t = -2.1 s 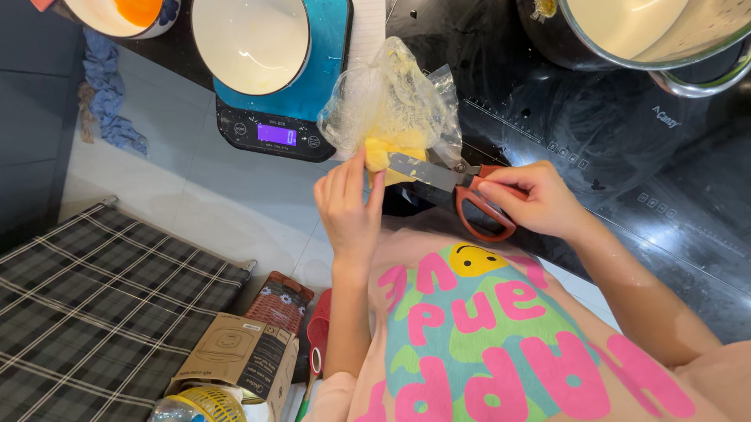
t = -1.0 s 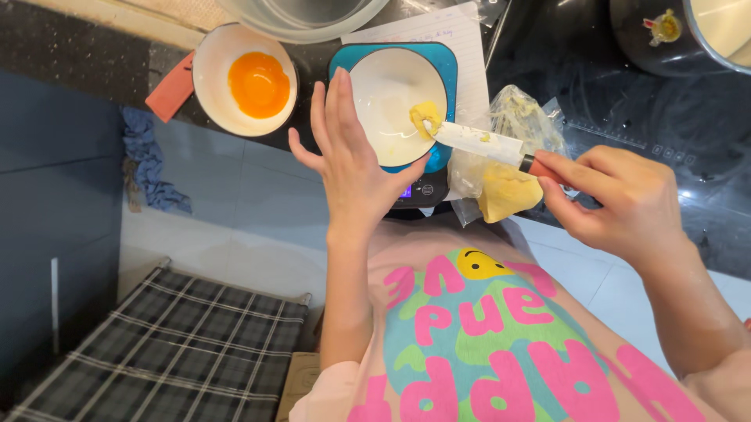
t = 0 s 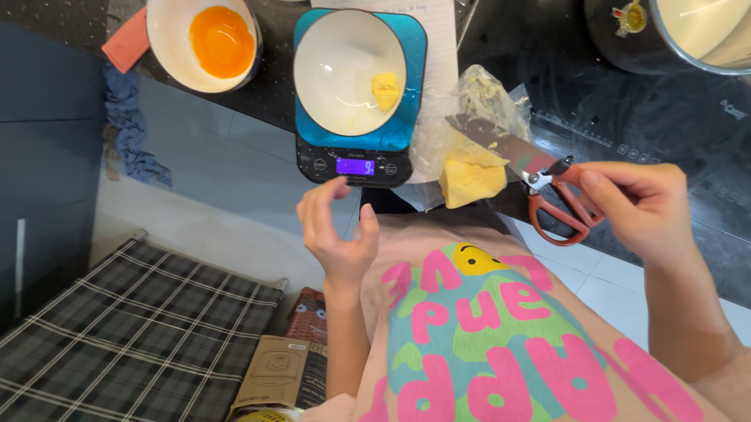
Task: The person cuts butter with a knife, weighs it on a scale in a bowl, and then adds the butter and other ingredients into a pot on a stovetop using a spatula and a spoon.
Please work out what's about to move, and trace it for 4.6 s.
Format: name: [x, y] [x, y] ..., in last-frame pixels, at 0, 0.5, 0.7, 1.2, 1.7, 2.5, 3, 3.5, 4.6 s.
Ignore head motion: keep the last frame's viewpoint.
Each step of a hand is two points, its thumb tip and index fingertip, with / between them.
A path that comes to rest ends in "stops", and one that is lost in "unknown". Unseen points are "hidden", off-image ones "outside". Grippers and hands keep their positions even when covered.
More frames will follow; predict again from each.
red-handled knife: [535, 159] [504, 216] [500, 215] [498, 212] [490, 213] [485, 215] [434, 141] [425, 137] [438, 133]
butter piece: hidden hidden hidden hidden hidden [435, 188] [365, 102] [353, 87] [364, 103]
left hand: [368, 203]/[342, 181] [409, 220]/[395, 208] [417, 215]/[421, 198] [417, 215]/[432, 189] [410, 218]/[429, 190] [374, 229]/[381, 204] [374, 156]/[362, 119] [368, 136]/[356, 98] [359, 155]/[330, 117]
right hand: [589, 175]/[571, 172] [529, 240]/[530, 225] [523, 240]/[525, 222] [522, 236]/[522, 223] [513, 236]/[513, 225] [513, 232]/[492, 225] [462, 171]/[461, 157] [448, 165]/[448, 153] [470, 165]/[455, 152]

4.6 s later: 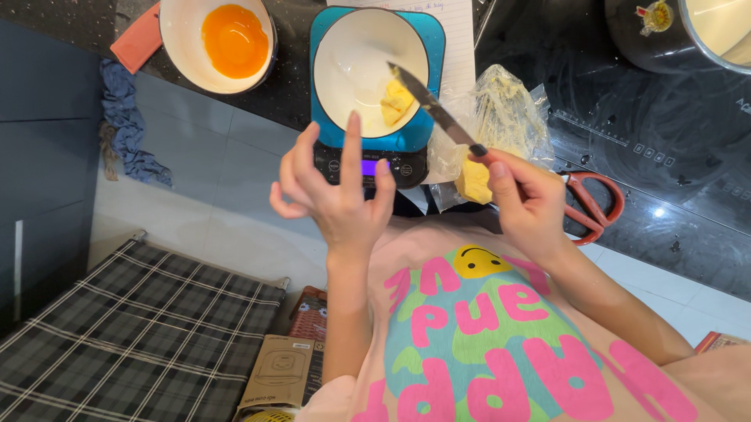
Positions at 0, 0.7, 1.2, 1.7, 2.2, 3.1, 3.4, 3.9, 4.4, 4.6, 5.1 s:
red-handled knife: [460, 135] [517, 200] [514, 213] [507, 210] [499, 210] [499, 220] [499, 221] [502, 223] [503, 220] stops
left hand: [382, 159]/[354, 120] [425, 223]/[412, 207] [427, 218]/[420, 195] [426, 219]/[416, 194] [422, 218]/[413, 193] [464, 205]/[420, 176] [476, 204]/[434, 175] [478, 200]/[434, 172] [478, 196]/[437, 171] [478, 193]/[436, 169] [442, 209]/[408, 186]
right hand: [494, 169]/[477, 154] [543, 229]/[540, 216] [536, 240]/[537, 227] [525, 235]/[528, 226] [515, 233]/[520, 226] [523, 240]/[516, 250] [522, 240]/[515, 249] [524, 245]/[525, 234] [523, 242]/[525, 226] [523, 237]/[524, 224] [529, 229]/[515, 222]

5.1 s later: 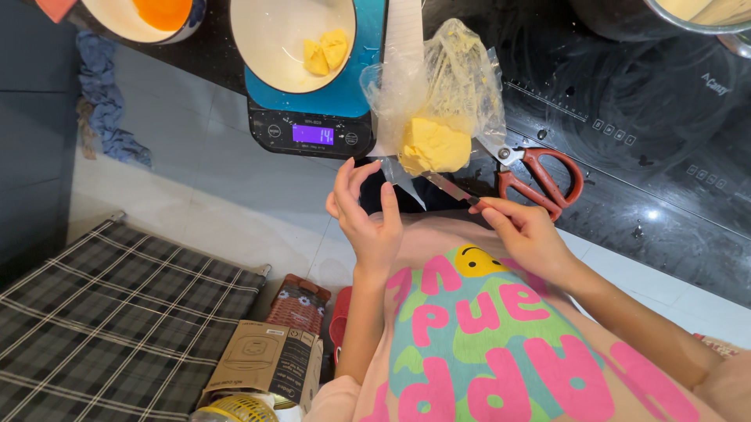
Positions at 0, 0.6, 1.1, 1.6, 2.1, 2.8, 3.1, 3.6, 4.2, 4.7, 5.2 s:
red-handled knife: [460, 195] [449, 199] [427, 161] [363, 99] [373, 99] [370, 110] [364, 105] [365, 94] [394, 91] [383, 108] [376, 106]
butter piece: [412, 161] [401, 180] [360, 129] [299, 56] [310, 55] [306, 60] [302, 54] [300, 31] [326, 5] [300, 21] [301, 21]
left hand: [391, 185]/[353, 158] [396, 201]/[371, 161] [355, 188]/[326, 148] [315, 117]/[259, 67] [313, 111]/[254, 61] [323, 115]/[273, 71] [324, 110]/[269, 62] [320, 91]/[286, 37] [308, 104]/[253, 36] [318, 92]/[237, 13] [313, 100]/outside
right hand: [485, 210]/[474, 204] [477, 223]/[476, 205] [449, 189]/[453, 169] [386, 134]/[390, 113] [393, 135]/[399, 120] [391, 144]/[396, 126] [385, 141]/[390, 123] [390, 131]/[394, 115] [420, 132]/[411, 119] [407, 141]/[407, 128] [401, 137]/[404, 122]

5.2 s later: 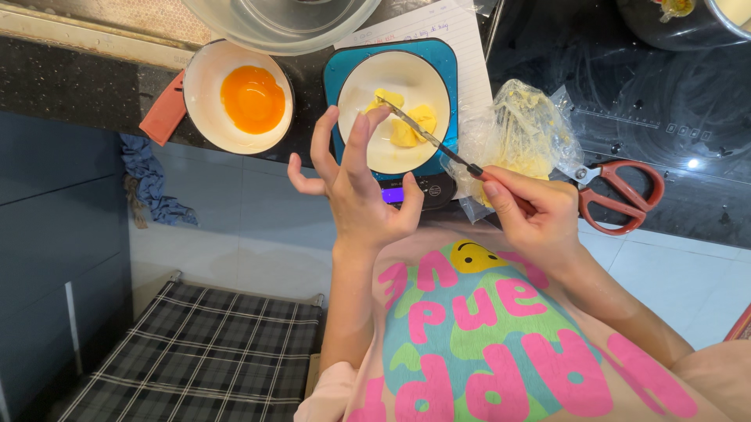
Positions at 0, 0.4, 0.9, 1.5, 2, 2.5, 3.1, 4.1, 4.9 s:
red-handled knife: [456, 158] [473, 147] [485, 149] [547, 201] [562, 219] [568, 217] [553, 205] [557, 206] [473, 169]
left hand: [409, 171]/[358, 114] [402, 174]/[340, 132] [390, 183]/[320, 152] [473, 214]/[446, 181] [486, 237]/[454, 215] [512, 237]/[468, 215] [523, 237]/[476, 213] [495, 238]/[452, 215] [395, 168]/[389, 155]
right hand: [489, 184]/[487, 168] [508, 175]/[504, 160] [517, 181]/[511, 167] [579, 225]/[572, 220] [591, 238]/[591, 229] [592, 231]/[588, 221] [590, 217]/[578, 211] [601, 214]/[589, 233] [512, 192]/[504, 183]

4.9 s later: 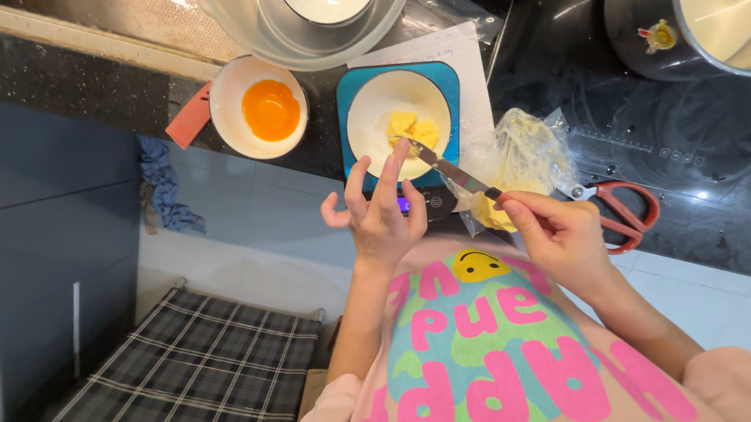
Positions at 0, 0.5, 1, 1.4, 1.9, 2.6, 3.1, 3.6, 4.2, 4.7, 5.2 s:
red-handled knife: [474, 184] [471, 167] [473, 166] [490, 178] [535, 183] [577, 241] [574, 248] [569, 249] [559, 240] [553, 241] [536, 227]
small butter sliver: hidden hidden hidden hidden hidden hidden hidden hidden hidden [495, 220] [462, 203]
left hand: [400, 180]/[394, 165] [397, 178]/[363, 150] [396, 180]/[366, 151] [382, 201]/[339, 178] [411, 214]/[374, 193] [483, 249]/[449, 232] [477, 251]/[448, 227] [475, 237]/[448, 209] [467, 237]/[442, 212] [464, 236]/[449, 212] [490, 249]/[499, 247]
right hand: [511, 207]/[504, 199] [505, 195]/[499, 189] [504, 193]/[495, 187] [521, 203]/[509, 200] [563, 209]/[550, 205] [607, 258]/[606, 246] [594, 260]/[595, 249] [596, 262]/[595, 257] [583, 254]/[581, 246] [586, 252]/[574, 256] [572, 234]/[557, 244]

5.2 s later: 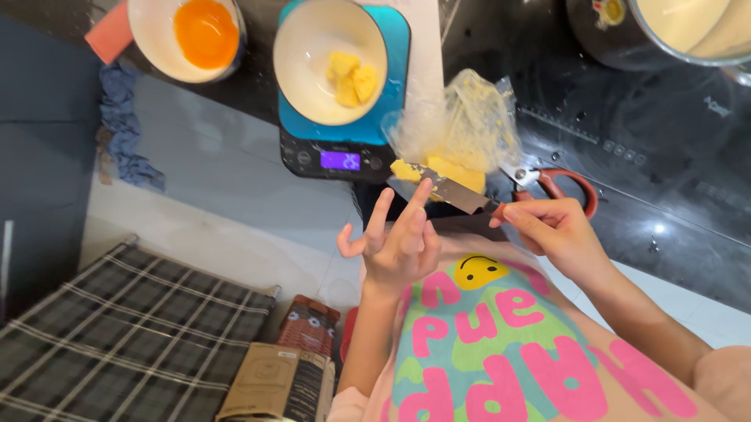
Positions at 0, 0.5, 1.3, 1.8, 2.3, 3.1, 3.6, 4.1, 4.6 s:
red-handled knife: [472, 199] [418, 162] [440, 158] [509, 172] [580, 210] [613, 209] [613, 209] [613, 209] hidden
butter block in plastic wrap: [458, 170] [458, 170] [458, 170] [458, 170] [458, 170] [458, 170] [456, 174] [445, 172] [504, 202]
small butter sliver: [406, 170] [355, 105] [328, 73] stops
left hand: [422, 215]/[422, 206] [363, 159]/[343, 116] [305, 145]/[281, 92] [357, 176]/[322, 136] [454, 213]/[423, 191] [404, 204]/[394, 187] [397, 201]/[398, 183] [393, 201]/[397, 181] [417, 187]/[447, 170]
right hand: [510, 213]/[496, 225] [455, 192]/[438, 200] [476, 194]/[457, 197] [532, 210]/[524, 206] [586, 235]/[592, 216] [495, 133]/[507, 108] [471, 230]/[477, 221] [451, 198]/[442, 139] [550, 209]/[474, 185]

